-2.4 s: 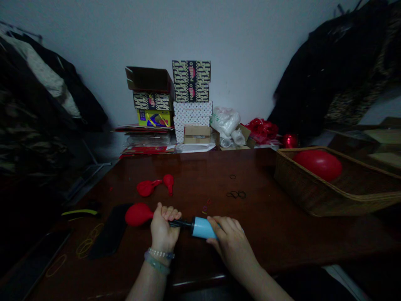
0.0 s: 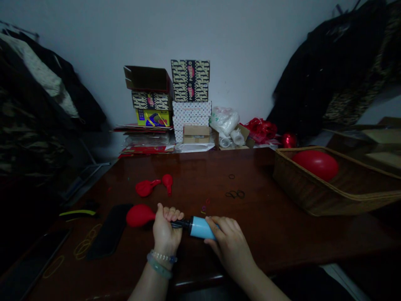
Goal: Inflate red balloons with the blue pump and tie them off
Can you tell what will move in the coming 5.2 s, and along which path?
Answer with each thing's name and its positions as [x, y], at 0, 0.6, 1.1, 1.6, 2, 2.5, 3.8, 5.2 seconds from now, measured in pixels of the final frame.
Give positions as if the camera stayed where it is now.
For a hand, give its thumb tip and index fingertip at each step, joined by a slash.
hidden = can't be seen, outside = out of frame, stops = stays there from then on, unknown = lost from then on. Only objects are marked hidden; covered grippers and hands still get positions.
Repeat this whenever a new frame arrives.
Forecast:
red balloon: [139, 216] [121, 217] [139, 216] [121, 219] [135, 216] [130, 216] [118, 220] [118, 222]
left hand: [163, 202]/[163, 218] [147, 202]/[147, 216] [163, 202]/[165, 217] [147, 203]/[147, 216] [159, 202]/[160, 216] [155, 202]/[155, 216] [143, 203]/[144, 217] [145, 204]/[146, 217]

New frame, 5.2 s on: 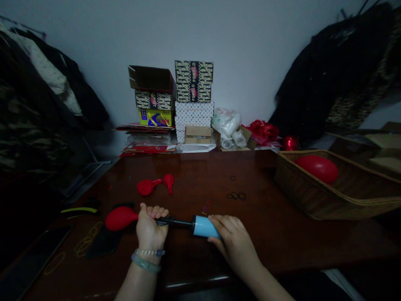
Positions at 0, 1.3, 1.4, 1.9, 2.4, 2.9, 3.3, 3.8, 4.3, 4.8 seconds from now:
red balloon: [120, 219] [131, 217] [134, 216] [137, 214] [124, 216] [140, 214] [129, 215] [136, 217] [134, 214] [131, 215]
left hand: [147, 203]/[148, 215] [157, 202]/[156, 215] [160, 203]/[160, 215] [162, 199]/[163, 214] [150, 201]/[150, 214] [165, 202]/[165, 216] [154, 201]/[155, 214] [161, 202]/[161, 216] [158, 200]/[158, 214] [155, 202]/[154, 215]

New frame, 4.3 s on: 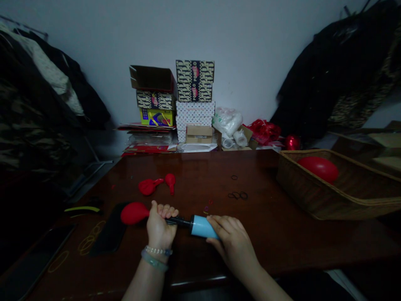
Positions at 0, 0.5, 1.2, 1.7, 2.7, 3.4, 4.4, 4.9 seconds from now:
red balloon: [134, 213] [132, 215] [137, 215] [123, 214] [143, 208] [145, 219] [135, 211] [129, 211]
left hand: [158, 200]/[158, 214] [156, 202]/[155, 215] [161, 202]/[162, 215] [147, 201]/[147, 213] [167, 199]/[172, 211] [164, 199]/[164, 217] [163, 201]/[161, 216] [155, 199]/[154, 215]

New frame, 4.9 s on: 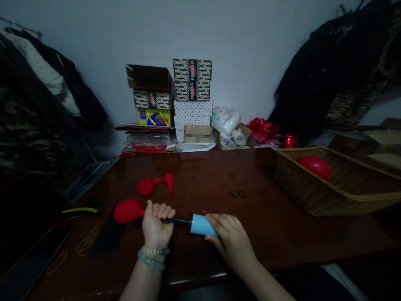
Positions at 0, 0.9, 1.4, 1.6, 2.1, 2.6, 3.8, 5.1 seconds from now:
red balloon: [128, 211] [139, 209] [128, 210] [117, 211] [132, 210] [132, 211] [138, 212] [135, 210]
left hand: [154, 199]/[153, 215] [167, 199]/[165, 217] [157, 198]/[156, 216] [148, 198]/[146, 214] [160, 199]/[159, 215] [160, 199]/[159, 215] [163, 200]/[164, 217] [163, 199]/[163, 216]

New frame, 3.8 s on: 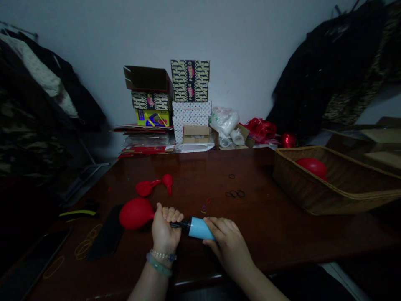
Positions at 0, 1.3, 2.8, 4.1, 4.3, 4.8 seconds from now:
red balloon: [136, 214] [133, 213] [117, 215] [124, 217] [134, 214] [126, 214]
left hand: [162, 202]/[163, 219] [162, 201]/[162, 218] [150, 203]/[146, 217] [157, 204]/[152, 218] [166, 204]/[161, 218] [160, 203]/[155, 216]

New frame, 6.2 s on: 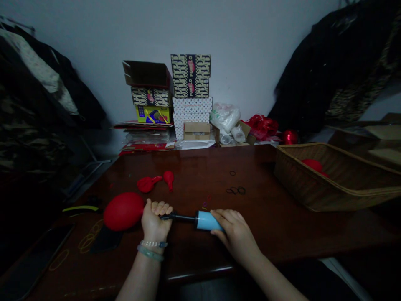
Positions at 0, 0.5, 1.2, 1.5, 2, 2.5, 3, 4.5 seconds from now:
red balloon: [123, 212] [139, 208] [133, 210] [139, 209] [120, 211] [138, 207] stops
left hand: [153, 198]/[152, 212] [171, 199]/[168, 213] [166, 200]/[161, 213] [173, 201]/[168, 215] [155, 198]/[150, 212] [172, 200]/[167, 214] [164, 197]/[163, 212] [169, 203]/[164, 208]

